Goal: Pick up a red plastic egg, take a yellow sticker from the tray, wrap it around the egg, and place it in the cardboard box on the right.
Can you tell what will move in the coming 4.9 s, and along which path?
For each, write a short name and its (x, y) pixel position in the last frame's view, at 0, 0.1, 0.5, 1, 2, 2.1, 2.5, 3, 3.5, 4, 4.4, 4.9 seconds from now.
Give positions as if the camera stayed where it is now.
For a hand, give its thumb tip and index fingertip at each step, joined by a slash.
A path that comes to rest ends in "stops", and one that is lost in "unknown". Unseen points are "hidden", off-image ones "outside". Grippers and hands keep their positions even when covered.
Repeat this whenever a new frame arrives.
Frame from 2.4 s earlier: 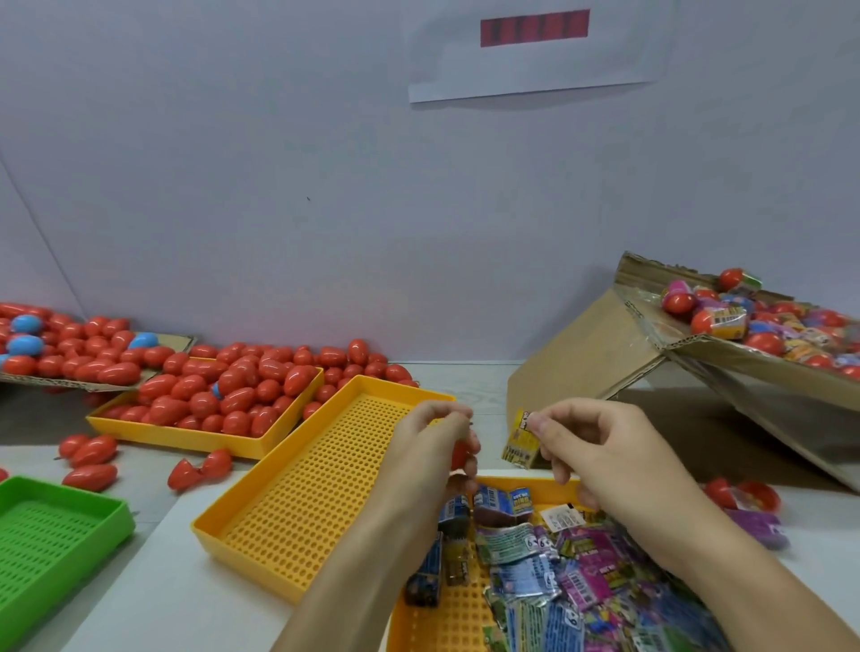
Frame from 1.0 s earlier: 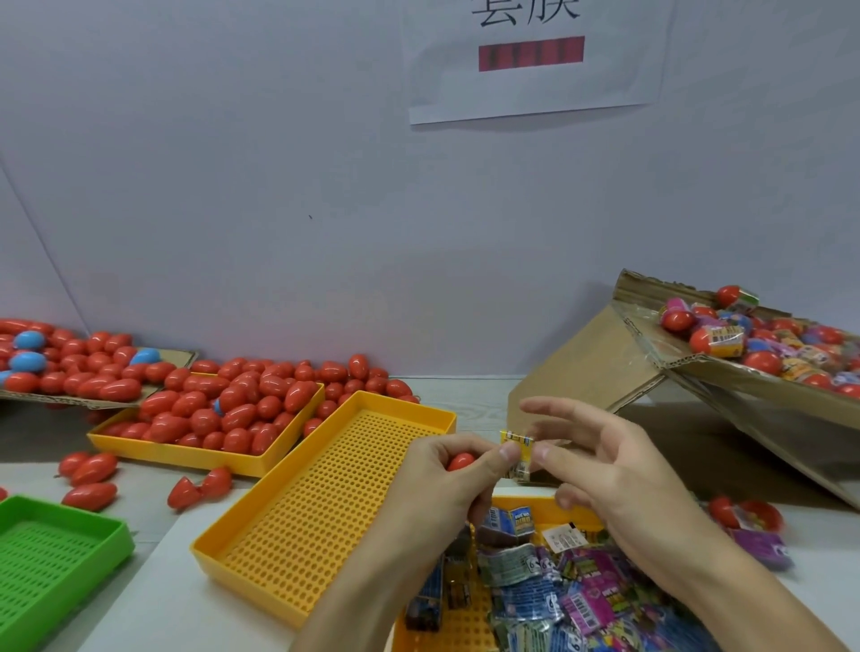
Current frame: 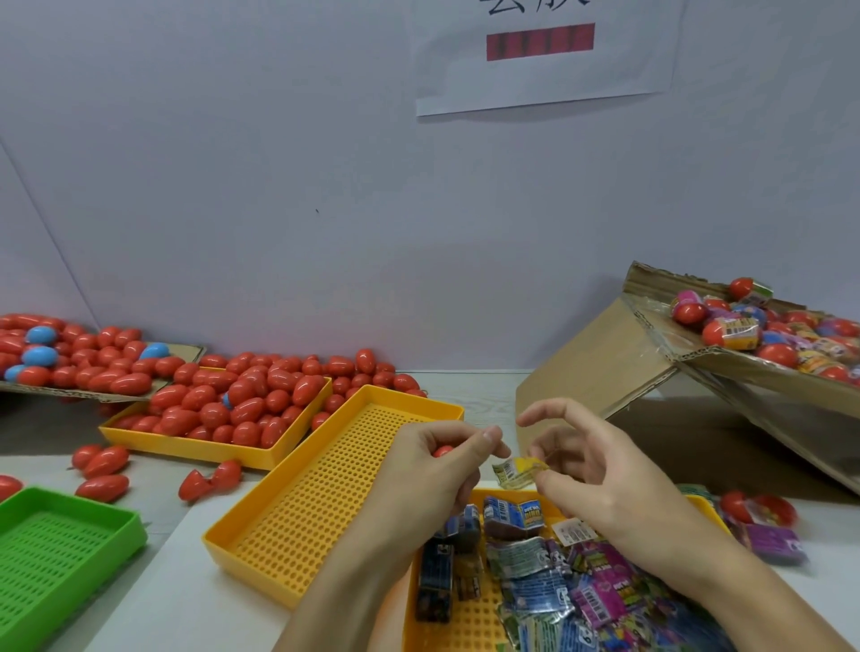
red plastic egg: (445, 453) (455, 458) (469, 468) (472, 469) (462, 458) (457, 453) (455, 450) (463, 458) (479, 441) (506, 440) stops
yellow sticker sleeve: (519, 472) (520, 470) (521, 461) (511, 461) (514, 453) (510, 446) (503, 450) (508, 447) (551, 423) (539, 425) stops
left hand: (500, 426)/(511, 452) (521, 448)/(517, 454) (515, 455)/(520, 457) (508, 462)/(517, 457) (497, 434)/(510, 439) (492, 428)/(504, 431) (486, 430)/(506, 421) (503, 431)/(513, 435) (494, 443)/(498, 422) (521, 446)/(515, 432) (524, 448)/(502, 416) (531, 452)/(503, 416)
right hand: (524, 475)/(515, 426) (516, 466)/(513, 423) (513, 477)/(507, 432) (515, 448)/(517, 414) (515, 451)/(515, 407) (517, 444)/(520, 401) (514, 461)/(494, 460) (518, 448)/(500, 442) (560, 418)/(557, 410) (550, 419)/(545, 416) (540, 429)/(534, 430) (550, 424)/(535, 422)

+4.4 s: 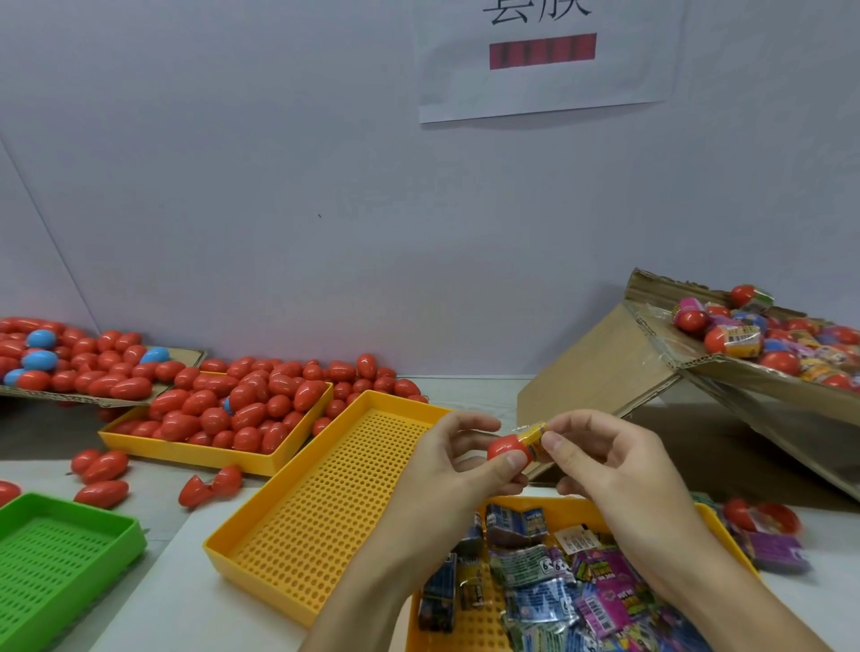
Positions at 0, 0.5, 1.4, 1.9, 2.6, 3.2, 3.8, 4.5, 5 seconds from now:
yellow sticker sleeve: (533, 441) (538, 437) (533, 451) (538, 451) (530, 454) (524, 448) (517, 432) stops
left hand: (528, 455)/(505, 423) (535, 459)/(506, 422) (537, 479)/(517, 441) (536, 472)/(520, 439) (535, 479)/(518, 447) (541, 462)/(533, 437) (521, 439)/(517, 425) (533, 449)/(526, 428) (535, 446)/(528, 428)
right hand: (543, 435)/(537, 436) (554, 431)/(539, 429) (547, 429)/(528, 439) (552, 427)/(525, 431) (544, 444)/(525, 425) (527, 445)/(526, 439) (490, 479)/(512, 417) (500, 492)/(510, 428) (505, 477)/(506, 415)

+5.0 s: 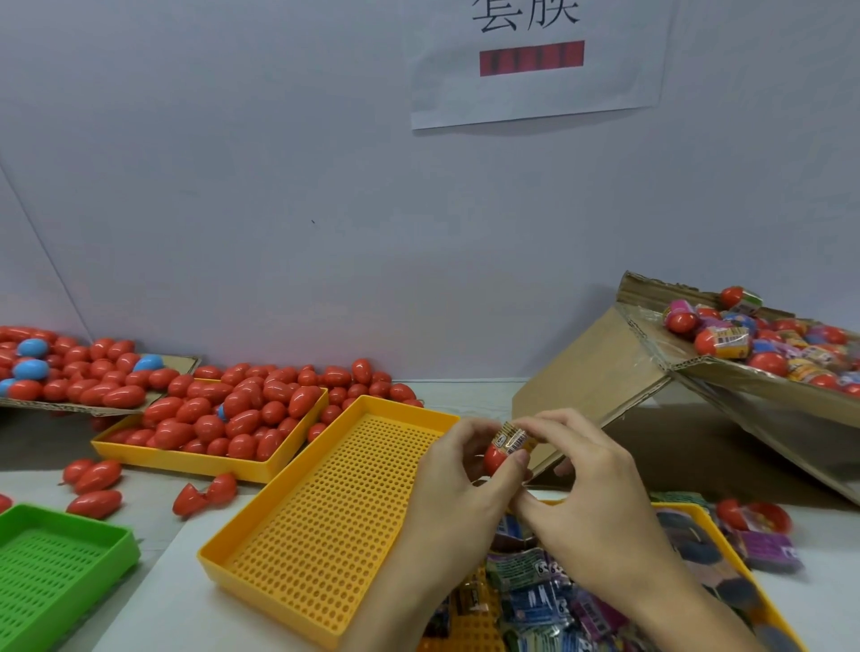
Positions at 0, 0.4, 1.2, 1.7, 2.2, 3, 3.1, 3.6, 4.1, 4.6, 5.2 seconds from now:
yellow sticker sleeve: (512, 440) (519, 443) (523, 454) (521, 456) (521, 455) (521, 456) (518, 458) (514, 459) (503, 436) (521, 436) (516, 443)
left hand: (529, 450)/(522, 431) (528, 463)/(508, 434) (541, 479)/(504, 441) (539, 481)/(508, 450) (537, 479)/(506, 452) (535, 476)/(503, 450) (535, 474)/(503, 451) (536, 474)/(508, 447) (516, 449)/(504, 429) (532, 448)/(517, 433) (527, 449)/(516, 446)
right hand: (500, 481)/(500, 419) (527, 445)/(514, 429) (527, 451)/(522, 441) (527, 452)/(522, 442) (539, 453)/(521, 435) (532, 452)/(513, 438) (533, 455)/(512, 441) (521, 458)/(513, 455) (495, 478)/(503, 423) (498, 473)/(516, 415) (496, 483)/(506, 420)

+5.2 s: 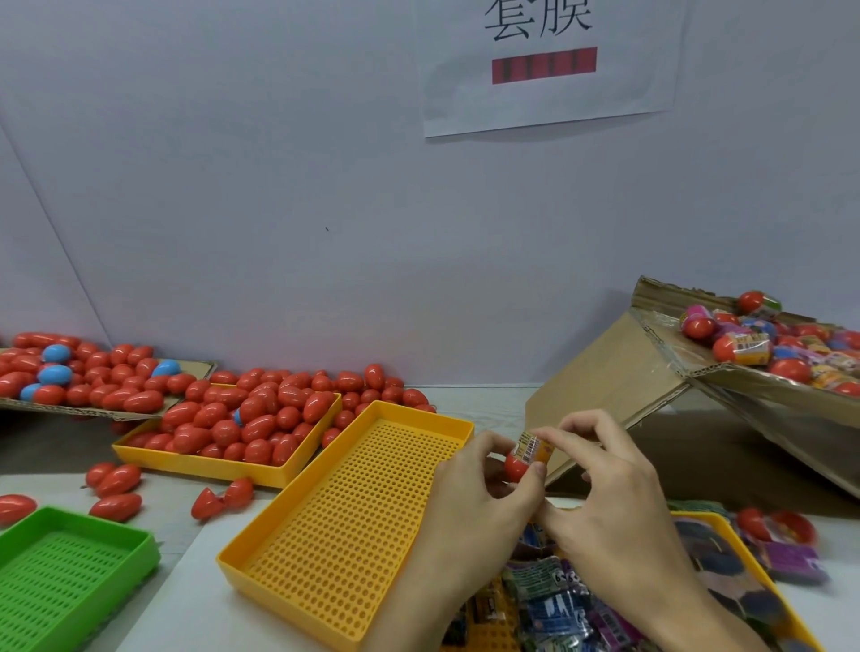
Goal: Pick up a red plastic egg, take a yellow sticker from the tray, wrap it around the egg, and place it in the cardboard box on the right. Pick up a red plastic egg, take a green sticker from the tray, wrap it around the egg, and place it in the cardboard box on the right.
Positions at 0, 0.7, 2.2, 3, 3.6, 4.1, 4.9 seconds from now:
red plastic egg: (524, 461) (525, 459) (517, 455) (528, 454) (531, 452) (647, 303) hidden
yellow sticker sleeve: (532, 450) (522, 463) (509, 456) (528, 454) (531, 448) hidden hidden
left hand: (543, 456)/(532, 454) (549, 466)/(536, 502) (536, 436)/(558, 472) (514, 425)/(539, 453) (523, 439)/(531, 451) (677, 259)/(643, 296) (412, 389)/(432, 383)
right hand: (512, 490)/(521, 427) (514, 496)/(514, 421) (509, 499)/(505, 442) (512, 482)/(514, 440) (516, 467)/(507, 437) (529, 457)/(513, 429) (529, 463)/(505, 449)

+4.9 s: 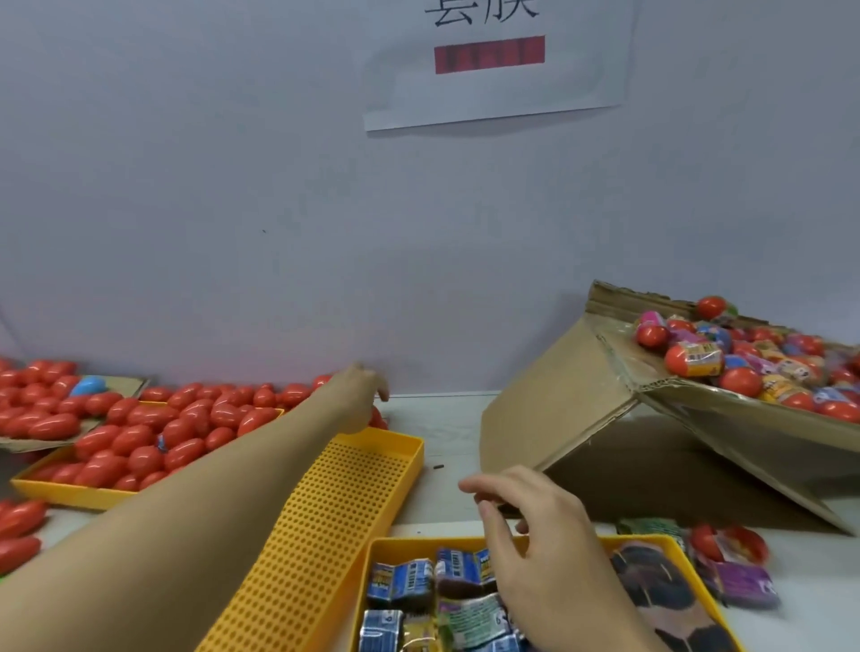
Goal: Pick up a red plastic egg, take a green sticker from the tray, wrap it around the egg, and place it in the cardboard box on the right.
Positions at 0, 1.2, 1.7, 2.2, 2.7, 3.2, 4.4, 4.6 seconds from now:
red plastic egg: (372, 415) (385, 482) (393, 486) (423, 506) (424, 500) (402, 483) (418, 502) (422, 502)
green sticker sleeve: (474, 621) (459, 626) (464, 602) (489, 487) (490, 487) (475, 472) (484, 502) (485, 505)
left hand: (362, 402)/(385, 395) (391, 456)/(407, 458) (399, 457)/(414, 458) (499, 506)/(479, 497) (491, 497)/(480, 513) (464, 470)/(464, 490) (479, 500)/(455, 550) (477, 505)/(458, 548)
right hand: (471, 490)/(444, 476) outside/(446, 622) (442, 587)/(451, 606) (495, 477)/(487, 503) (499, 462)/(487, 506) (497, 491)/(479, 496) (498, 483)/(487, 516) (492, 503)/(481, 520)

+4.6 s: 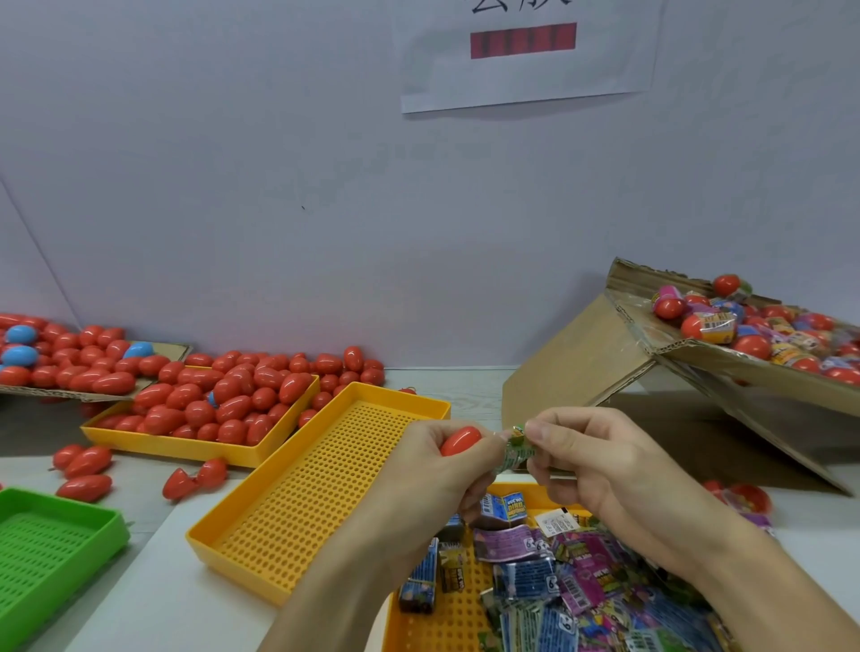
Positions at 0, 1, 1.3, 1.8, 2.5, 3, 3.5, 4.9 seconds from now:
red plastic egg: (461, 441) (465, 443) (471, 450) (461, 443) (453, 437) (485, 438) (476, 434) (499, 439)
green sticker sleeve: (516, 446) (523, 469) (521, 470) (513, 452) (504, 460) (532, 417) (529, 423) (520, 422)
left hand: (512, 442)/(495, 476) (522, 431)/(499, 469) (532, 444)/(529, 466) (522, 431)/(496, 462) (498, 410)/(499, 447) (478, 417)/(494, 427) (473, 417)/(510, 418) (509, 428)/(498, 415)
right hand: (529, 432)/(514, 455) (546, 444)/(543, 487) (529, 446)/(494, 466) (539, 441)/(532, 485) (502, 457)/(506, 464) (542, 409)/(533, 409) (538, 408)/(531, 401) (533, 411)/(521, 407)

